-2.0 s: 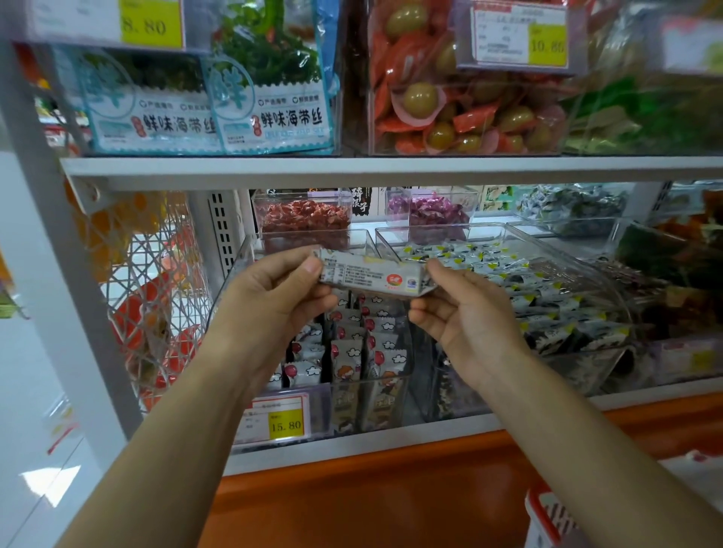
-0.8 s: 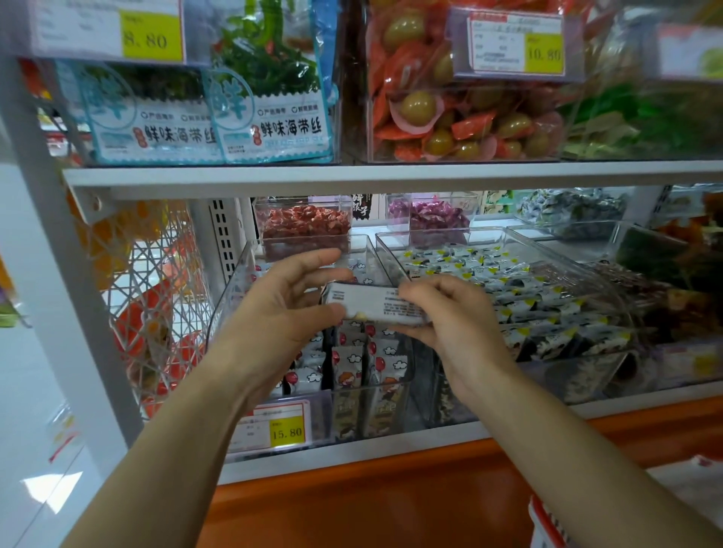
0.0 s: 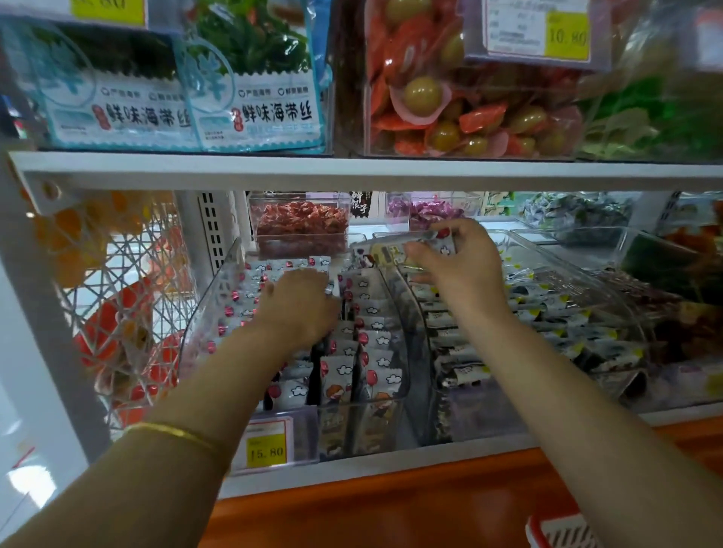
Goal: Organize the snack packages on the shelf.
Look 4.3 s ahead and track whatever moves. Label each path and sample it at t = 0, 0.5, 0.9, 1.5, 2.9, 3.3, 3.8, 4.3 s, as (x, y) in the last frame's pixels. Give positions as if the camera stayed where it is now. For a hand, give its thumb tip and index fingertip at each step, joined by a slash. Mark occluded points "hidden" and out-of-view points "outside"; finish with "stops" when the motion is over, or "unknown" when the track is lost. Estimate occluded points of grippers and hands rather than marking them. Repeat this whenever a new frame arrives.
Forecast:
silver cartoon snack packet: (401, 247) (343, 246) (324, 264) (316, 282) hidden hidden hidden hidden
silver cartoon snack packet: hidden hidden hidden hidden (334, 292) (340, 300) (353, 295) (359, 288)
left hand: (328, 292)/(322, 294) (335, 320)/(326, 308) (331, 320)/(328, 313) (333, 312)/(329, 313) (282, 286)/(298, 288) (289, 284)/(290, 305) (290, 284)/(299, 284) (312, 282)/(315, 289)
right hand: (406, 241)/(426, 230) (339, 236)/(348, 221) (324, 239)/(329, 226) (310, 282)/(310, 267) (379, 269)/(383, 273) (390, 283)/(385, 294) (410, 279)/(414, 291) (410, 271)/(398, 275)

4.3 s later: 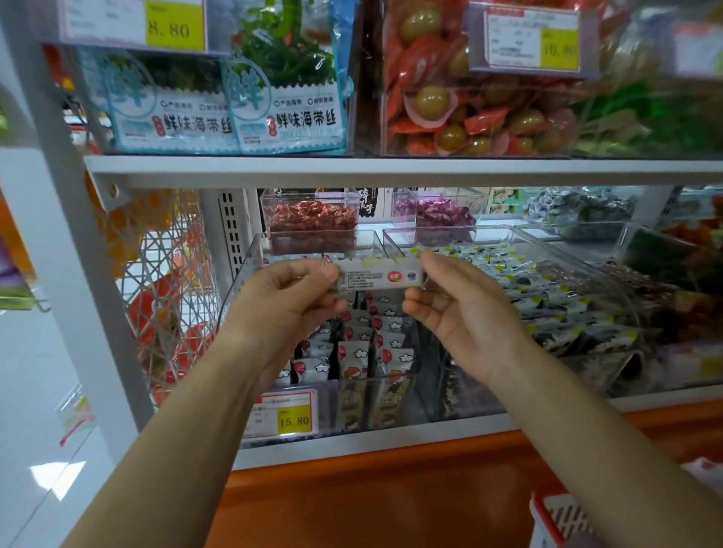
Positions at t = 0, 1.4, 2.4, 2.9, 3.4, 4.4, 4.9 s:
silver cartoon snack packet: (376, 273) (382, 298) (400, 242) (352, 238) (335, 256) hidden hidden
silver cartoon snack packet: hidden hidden hidden hidden hidden (331, 255) (370, 272)
left hand: (334, 269)/(337, 275) (354, 290)/(354, 260) (348, 274)/(337, 276) (349, 294)/(340, 287) (349, 296)/(340, 295) (357, 323)/(349, 280) (351, 304)/(319, 253)
right hand: (421, 258)/(411, 262) (402, 274)/(403, 259) (404, 232)/(418, 223) (347, 234)/(353, 218) (328, 251)/(332, 238) (338, 239)/(340, 242) (399, 238)/(396, 241)

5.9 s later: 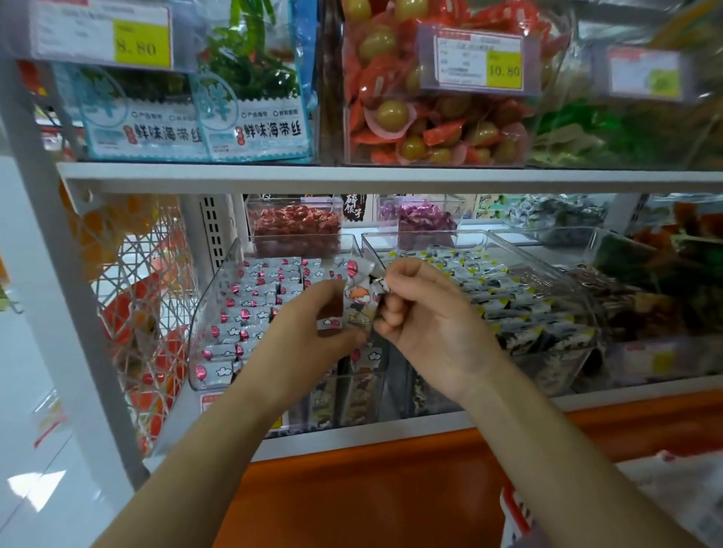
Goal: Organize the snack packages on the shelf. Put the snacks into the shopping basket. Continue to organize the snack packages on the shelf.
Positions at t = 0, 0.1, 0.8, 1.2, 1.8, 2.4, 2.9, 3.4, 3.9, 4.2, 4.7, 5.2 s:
silver cartoon snack packet: (360, 296) (358, 295) (386, 301) (640, 420) outside outside hidden hidden hidden hidden hidden hidden
silver cartoon snack packet: hidden hidden hidden hidden hidden hidden hidden hidden (399, 306) (374, 303) (356, 302) (364, 307)
left hand: (367, 327)/(371, 298) (365, 324)/(367, 300) (380, 327)/(390, 295) (587, 379)/(569, 332) (616, 490)/(603, 463) (596, 455)/(588, 444) (339, 324)/(353, 311) (312, 308)/(329, 298) (347, 317)/(351, 291) (322, 300)/(337, 305) (298, 302)/(306, 300) (321, 307)/(337, 299)
right hand: (373, 283)/(390, 282) (379, 286)/(390, 285) (405, 286)/(407, 259) (638, 378)/(632, 388) outside (618, 544)/(614, 542) (384, 321)/(376, 318) (345, 353)/(354, 342) (445, 257)/(447, 269) (422, 285)/(419, 293) (410, 312)/(407, 294) (406, 293)/(397, 291)

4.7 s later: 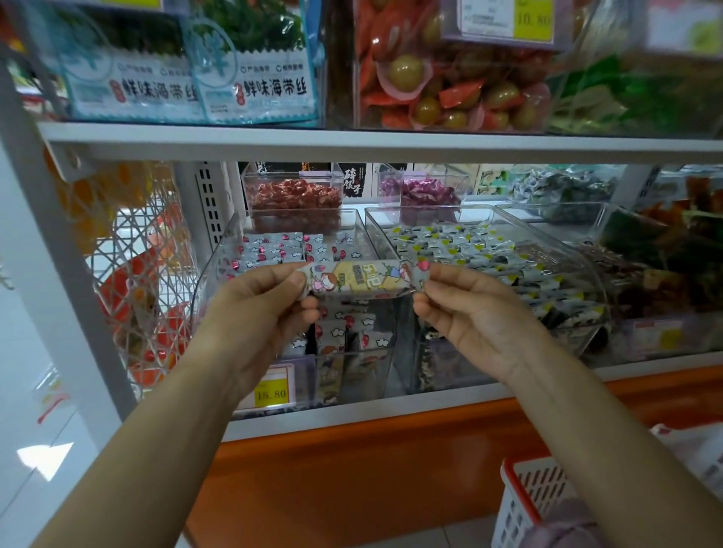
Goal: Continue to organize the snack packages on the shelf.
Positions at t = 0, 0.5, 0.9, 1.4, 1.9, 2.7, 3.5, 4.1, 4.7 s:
silver cartoon snack packet: (364, 278) (373, 283) (394, 302) (366, 308) (380, 290) (389, 301) (366, 320) hidden hidden
left hand: (303, 278)/(312, 275) (329, 282)/(344, 275) (359, 307)/(368, 267) (334, 280)/(336, 303) (335, 274)/(346, 277) (355, 291)/(350, 298) (340, 294)/(349, 295) (359, 318)/(340, 271) (332, 265)/(334, 250)
right hand: (420, 288)/(417, 270) (416, 269)/(408, 266) (413, 274)/(414, 293) (396, 277)/(385, 289) (394, 297)/(400, 258) (391, 290)/(399, 264) (351, 302)/(350, 295) (362, 286)/(355, 283) (439, 229)/(439, 234)

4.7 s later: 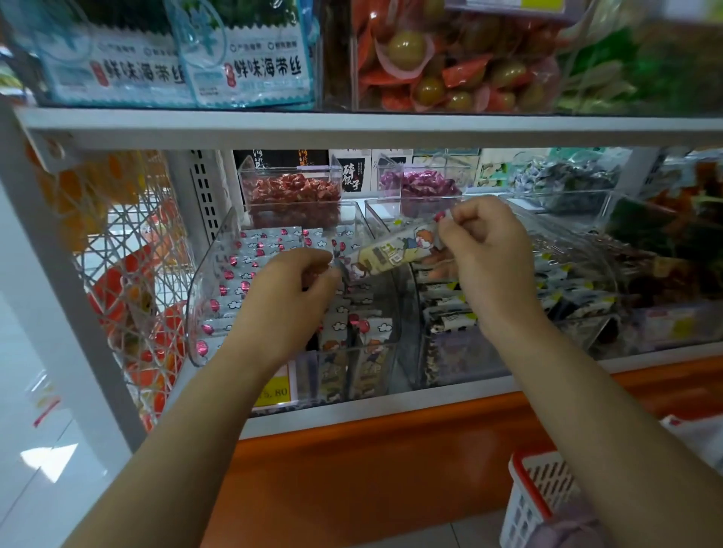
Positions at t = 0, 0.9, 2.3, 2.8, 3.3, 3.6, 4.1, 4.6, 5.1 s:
silver cartoon snack packet: (395, 250) (370, 264) (377, 278) (414, 253) (394, 274) (373, 295) hidden hidden hidden
silver cartoon snack packet: hidden hidden hidden hidden hidden hidden hidden (382, 237) (382, 255)
left hand: (333, 258)/(334, 243) (310, 256)/(318, 262) (349, 268)/(359, 255) (371, 299)/(368, 321) (378, 334)/(383, 346) (372, 336)/(389, 339) (332, 296)/(349, 295) (326, 282)/(338, 266) (328, 261)/(336, 262)
right hand: (443, 218)/(444, 222) (427, 264)/(424, 254) (407, 252)/(400, 253) (443, 237)/(445, 238) (396, 245)/(403, 230) (356, 293)/(356, 265) (363, 281)/(359, 280) (421, 196)/(420, 206) (432, 237)/(428, 248)

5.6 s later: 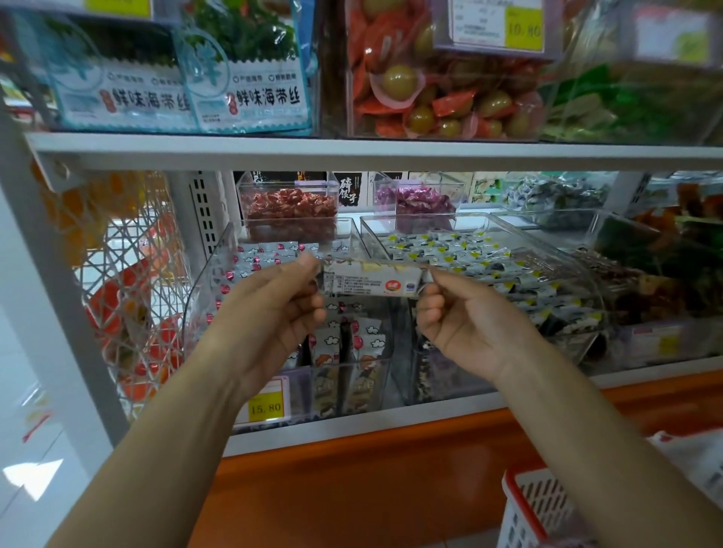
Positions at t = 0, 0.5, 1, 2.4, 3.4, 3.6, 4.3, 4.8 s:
silver cartoon snack packet: (372, 279) (374, 279) (364, 273) (382, 307) (393, 279) (382, 285) hidden hidden
left hand: (318, 261)/(323, 271) (319, 267)/(330, 295) (304, 271)/(317, 279) (347, 280)/(359, 272) (369, 332)/(353, 310) (367, 335)/(355, 299) (349, 326)/(341, 285) (311, 284)/(320, 271)
right hand: (421, 267)/(425, 277) (421, 258)/(420, 277) (419, 269)/(410, 262) (403, 269)/(404, 289) (399, 249)/(400, 243) (379, 255)/(382, 236) (361, 277)/(347, 276) (386, 230)/(388, 236)

